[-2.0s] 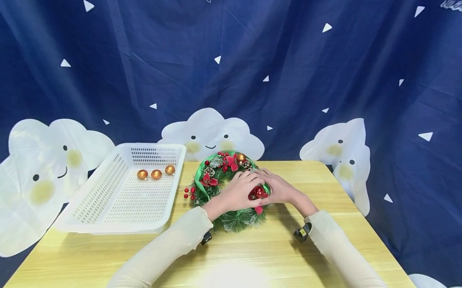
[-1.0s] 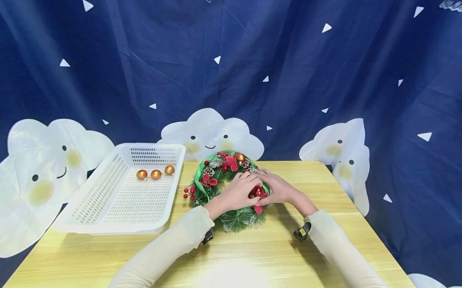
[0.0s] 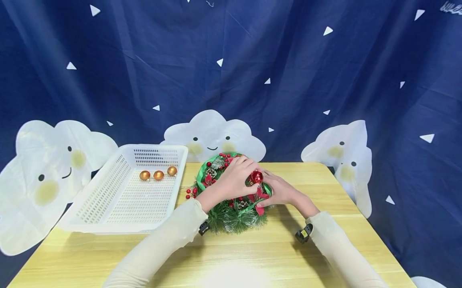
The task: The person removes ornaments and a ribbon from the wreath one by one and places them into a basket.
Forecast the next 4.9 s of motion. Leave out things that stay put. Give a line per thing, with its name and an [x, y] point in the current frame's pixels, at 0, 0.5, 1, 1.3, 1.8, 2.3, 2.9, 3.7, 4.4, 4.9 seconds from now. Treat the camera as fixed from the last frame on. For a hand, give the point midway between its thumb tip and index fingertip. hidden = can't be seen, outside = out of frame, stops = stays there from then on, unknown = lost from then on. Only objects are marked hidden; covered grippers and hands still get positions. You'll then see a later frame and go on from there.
shiny red ball ornament: [256, 177] [243, 157] [211, 138] [195, 135] [170, 134] [146, 142] [135, 158] [136, 167] [140, 171] [141, 173]
left hand: [258, 178] [243, 159] [211, 139] [194, 136] [168, 135] [145, 143] [134, 158] [133, 169] [137, 174] [139, 175]

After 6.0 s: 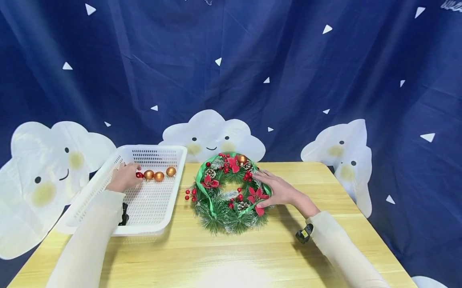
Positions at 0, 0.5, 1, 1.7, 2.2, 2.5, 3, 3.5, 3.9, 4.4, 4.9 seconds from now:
left hand: [138, 175] [142, 163] [163, 143] [208, 134] [232, 142] [240, 149] [244, 157] [242, 159] [243, 160] [241, 160] [237, 158]

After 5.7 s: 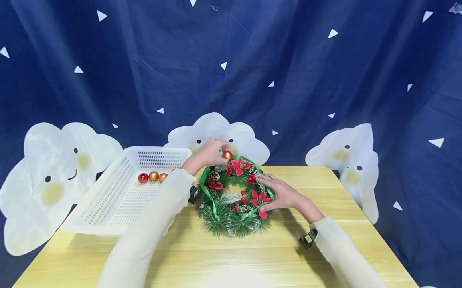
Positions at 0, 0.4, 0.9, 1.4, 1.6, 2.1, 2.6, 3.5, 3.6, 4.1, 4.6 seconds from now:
gold ball ornament: [227, 155] [213, 148] [190, 143] [165, 147] [159, 150] [149, 162] [145, 174] [144, 176] stops
left hand: [227, 158] [212, 150] [188, 145] [163, 148] [158, 151] [148, 164] [142, 176] stops

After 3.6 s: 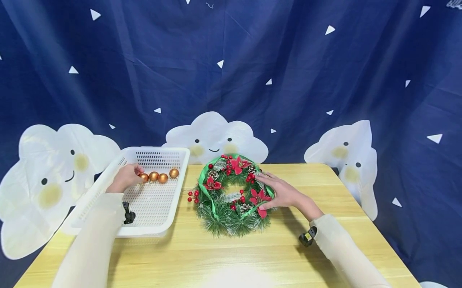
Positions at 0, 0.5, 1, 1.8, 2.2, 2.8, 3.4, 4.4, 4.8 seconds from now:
left hand: [140, 178] [140, 178] [140, 178] [146, 165] [163, 151] [194, 146] [212, 154] [214, 162] [206, 158]

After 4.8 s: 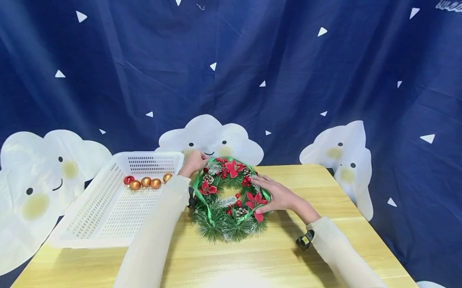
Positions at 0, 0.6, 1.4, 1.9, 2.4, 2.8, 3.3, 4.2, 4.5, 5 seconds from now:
green satin ribbon: [199, 176] [210, 164] [220, 154] [223, 152] [221, 144] [215, 142] [213, 140] [215, 149] [215, 146] [218, 139]
left hand: [200, 161] [203, 161] [215, 154] [219, 152] [216, 144] [210, 140] [207, 138] [209, 149] [217, 146] [217, 137]

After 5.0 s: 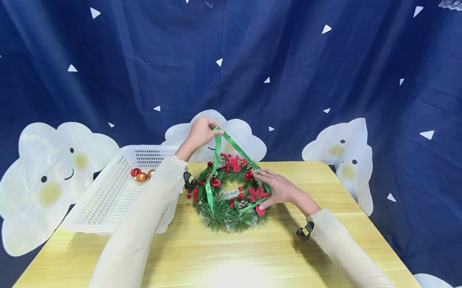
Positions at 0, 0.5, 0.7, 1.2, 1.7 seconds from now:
green satin ribbon: [222, 134] [221, 124] [220, 119] [211, 110] [201, 119]
left hand: [221, 132] [218, 119] [216, 113] [204, 101] [192, 111]

